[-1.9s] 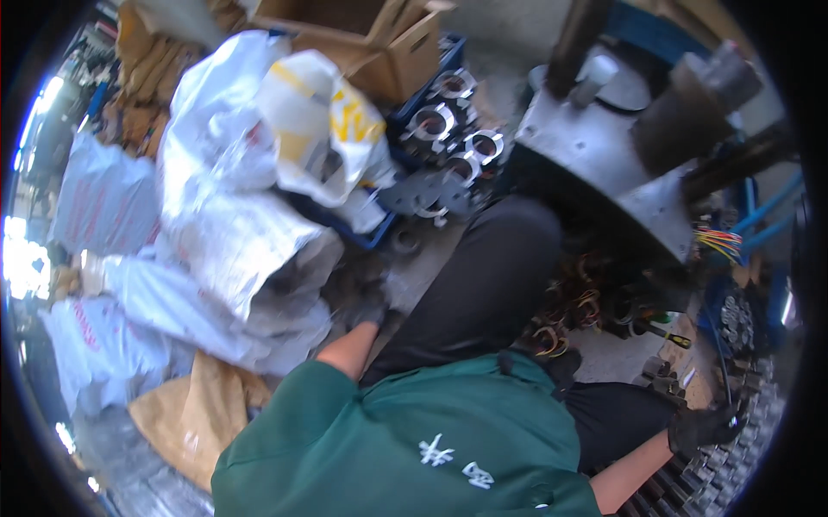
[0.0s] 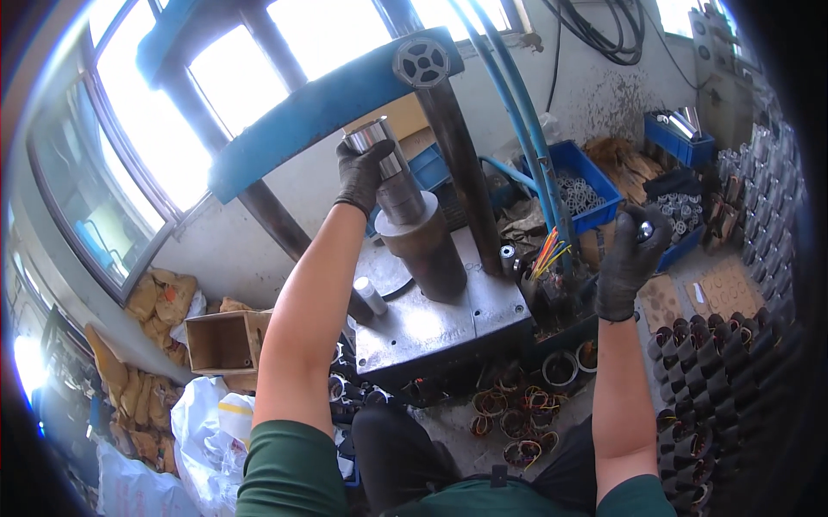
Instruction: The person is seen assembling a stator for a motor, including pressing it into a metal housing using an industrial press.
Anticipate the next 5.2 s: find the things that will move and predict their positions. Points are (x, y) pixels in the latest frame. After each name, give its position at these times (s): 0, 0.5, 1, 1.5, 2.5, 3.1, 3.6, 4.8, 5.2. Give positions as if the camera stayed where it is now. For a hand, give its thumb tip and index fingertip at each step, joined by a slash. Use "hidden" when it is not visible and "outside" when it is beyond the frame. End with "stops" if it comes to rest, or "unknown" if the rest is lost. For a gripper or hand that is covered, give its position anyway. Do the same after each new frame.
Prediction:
shiny steel motor housing: (374, 146) (376, 148) (389, 153) (393, 151) (391, 149) (395, 152) (391, 152) (394, 161) (396, 166)
press lever with chrome ball knob: (608, 262) (611, 283) (608, 313) (607, 341) (610, 343) (597, 336) (604, 281) (605, 342) (603, 336)
left hand: (392, 145)/(363, 136) (395, 145)/(361, 140) (414, 174)/(389, 169) (424, 181)/(385, 161) (424, 180)/(383, 166) (426, 178)/(387, 165) (423, 180)/(380, 158) (413, 174)/(383, 161) (413, 175)/(386, 165)
right hand: (627, 215)/(641, 205) (639, 216)/(637, 213) (640, 331)/(635, 316) (630, 407)/(639, 401) (638, 408)/(639, 403) (636, 392)/(625, 382) (642, 224)/(624, 185) (629, 402)/(639, 399) (631, 395)/(631, 383)

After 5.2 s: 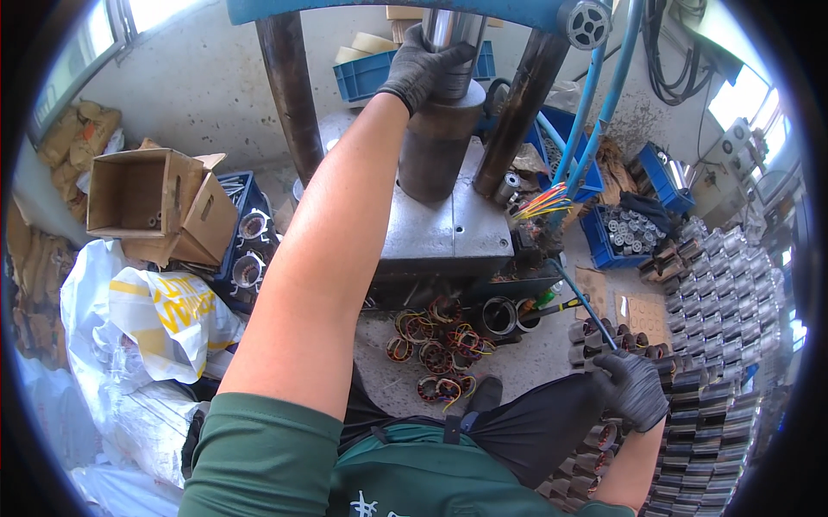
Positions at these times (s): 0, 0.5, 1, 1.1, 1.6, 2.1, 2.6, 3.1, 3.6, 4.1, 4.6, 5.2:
shiny steel motor housing: (454, 36) (452, 38) (452, 44) (453, 45) (452, 45) (455, 46) (451, 48) (450, 52) (368, 184) (365, 195) (357, 194) (321, 178)
grey steel pressing sleeve: (452, 84) (452, 84) (452, 84) (452, 84) (452, 84) (452, 84) (452, 84) (447, 97) (400, 224) (397, 234) (387, 233) (390, 226)
press lever with chrome ball knob: (587, 308) (585, 308) (586, 303) (586, 304) (588, 304) (587, 305) (613, 264) (610, 238) (600, 284) (605, 300) stops
left hand: (477, 54)/(434, 31) (475, 54)/(435, 42) (475, 55)/(434, 46) (475, 56)/(434, 46) (476, 56)/(436, 46) (475, 58)/(434, 46) (475, 58)/(435, 37) (477, 71)/(436, 36) (381, 191)/(380, 160) (370, 206)/(378, 178) (361, 197)/(357, 173) (333, 185)/(326, 160)
right hand: (600, 373)/(600, 362) (601, 378)/(597, 362) (610, 368)/(606, 351) (607, 373)/(601, 357) (612, 368)/(606, 353) (608, 374)/(601, 358) (673, 228)/(673, 218) (649, 165)/(657, 172) (632, 285)/(643, 254) (409, 266)/(431, 197) (374, 257)/(403, 187) (397, 259)/(409, 188)

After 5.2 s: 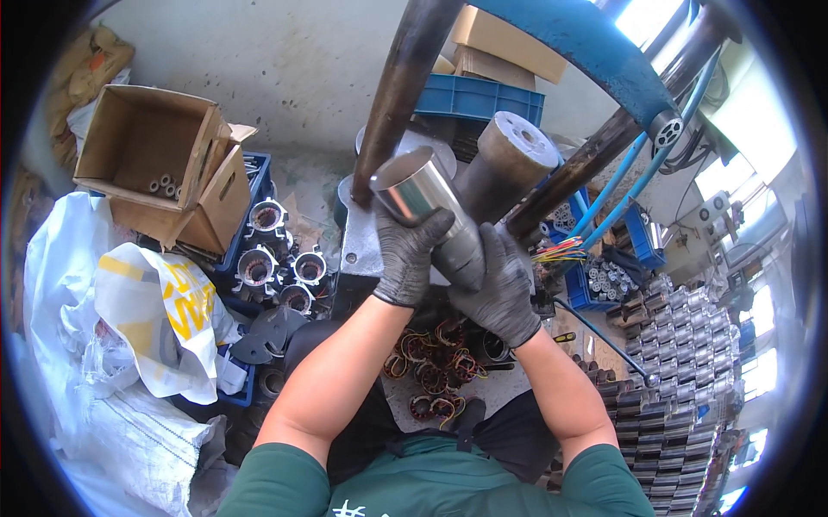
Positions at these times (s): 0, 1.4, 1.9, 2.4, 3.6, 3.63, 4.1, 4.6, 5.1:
shiny steel motor housing: (417, 196) (414, 188) (557, 335) (596, 377) (526, 431) (529, 427) (538, 407) stops
grey steel pressing sleeve: (459, 256) (542, 127) stops
left hand: (444, 211)/(415, 177) (428, 201)/(408, 168) (485, 341)/(515, 290) (443, 252)/(441, 247) (420, 229)/(409, 226) (420, 229)/(409, 227) (416, 230)/(405, 230) (427, 240)/(417, 239) (458, 258)/(436, 247)
right hand: (456, 288)/(487, 225) (426, 340)/(421, 318) (513, 327)/(502, 304) (574, 368)/(573, 356) (499, 433)/(496, 428) (500, 430)/(498, 425) (514, 410)/(512, 405) (500, 404)/(497, 402) (525, 364)/(522, 359)

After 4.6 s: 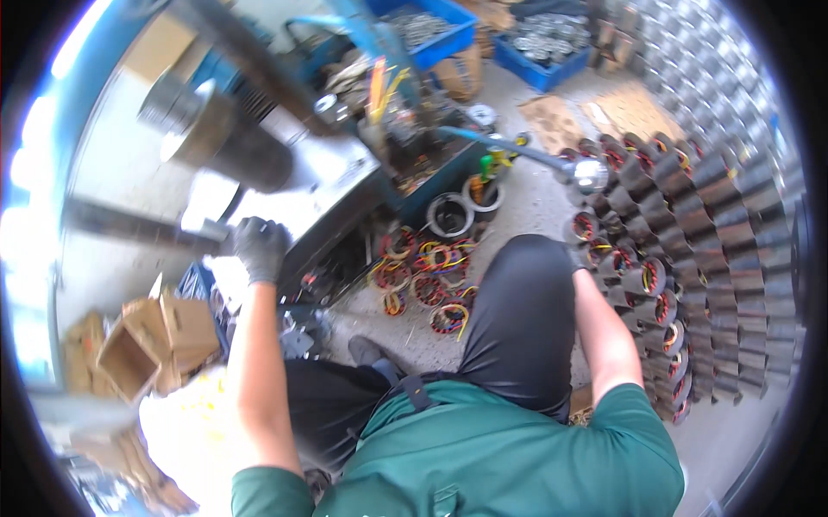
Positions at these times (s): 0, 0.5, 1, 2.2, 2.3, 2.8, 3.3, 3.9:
copper-wound stator with coloured leads: (449, 319) (449, 319) (453, 316) (285, 198) (287, 203) (282, 199) (283, 209) (290, 213)
left hand: (273, 223)/(267, 230) (292, 215)/(283, 219) (289, 212)/(278, 204) (311, 217)/(289, 182) (302, 214)/(287, 183) (294, 219)/(285, 195) (305, 217)/(297, 186) (323, 210)/(299, 187)
right hand: (545, 248)/(545, 246) (476, 223)/(477, 217) (464, 306)/(458, 287) (318, 182)/(325, 174) (314, 187)/(314, 176) (331, 193)/(321, 151) (340, 183)/(324, 169) (314, 202)/(314, 179)

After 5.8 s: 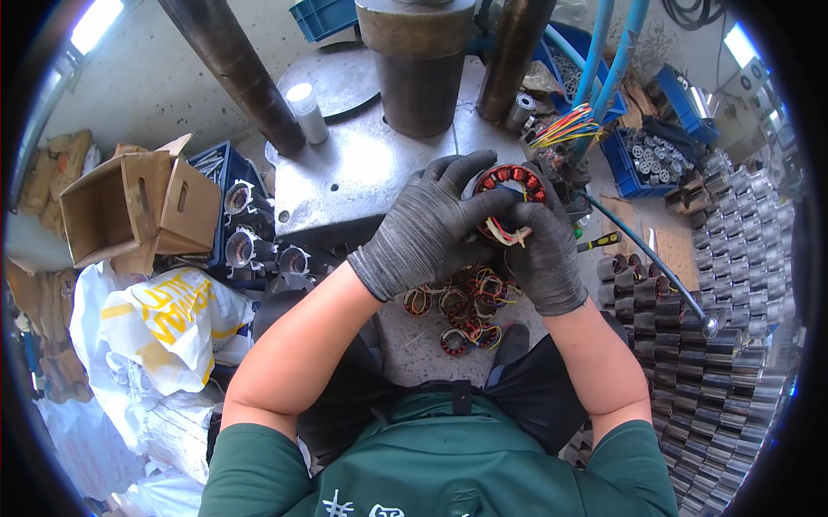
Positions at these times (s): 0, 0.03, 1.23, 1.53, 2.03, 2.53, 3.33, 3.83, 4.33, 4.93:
press lever with chrome ball knob: (651, 255) (651, 255) (651, 255) (651, 255) (651, 255) (651, 255) (651, 255) (651, 255) (654, 232) (636, 185)
copper-wound stator with coloured leads: (508, 202) (508, 203) (504, 224) (504, 226) (501, 208) (441, 150) (427, 138) (417, 128) (413, 123) (372, 43)
left hand: (484, 246)/(508, 192) (484, 245)/(507, 191) (495, 268)/(490, 220) (488, 271)/(491, 222) (497, 254)/(495, 196) (361, 139)/(464, 154) (353, 131)/(448, 133) (345, 116)/(449, 117) (338, 120)/(432, 108) (367, 46)/(373, 37)
right hand: (523, 207)/(508, 169) (521, 208)/(506, 170) (502, 288)/(513, 160) (489, 269)/(507, 172) (519, 236)/(508, 159) (492, 206)/(490, 184) (482, 220)/(482, 190) (623, 271)/(644, 240) (725, 275)/(731, 260) (721, 163)/(732, 161)

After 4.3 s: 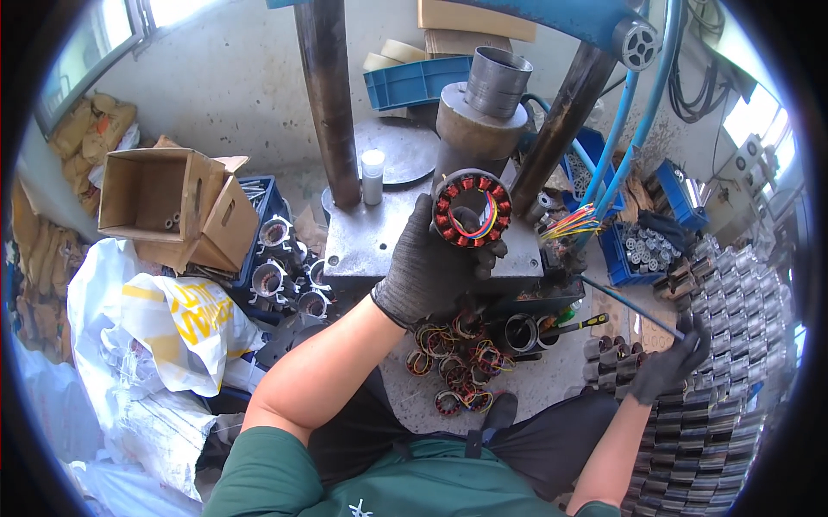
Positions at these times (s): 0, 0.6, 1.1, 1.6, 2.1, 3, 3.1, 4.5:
press lever with chrome ball knob: (637, 309) (628, 271) (641, 272) (639, 282) (630, 281) (643, 301) (639, 305) (631, 318)
copper-wound stator with coloured leads: (472, 208) (459, 142) (495, 46) (487, 53) (494, 51) hidden hidden hidden
left hand: (416, 193)/(487, 200) (459, 146)/(454, 134) (512, 64)/(479, 46) (494, 67)/(474, 51) (487, 55)/(465, 26) (306, 426)/(287, 415) (311, 430)/(285, 417) (545, 126)/(538, 40)
right hand: (696, 335)/(702, 323) (694, 246)/(705, 243) (688, 251)/(701, 248) (690, 261)/(703, 261) (691, 267)/(700, 269) (682, 323)/(686, 312) (682, 331)/(684, 321) (647, 343)/(668, 333)

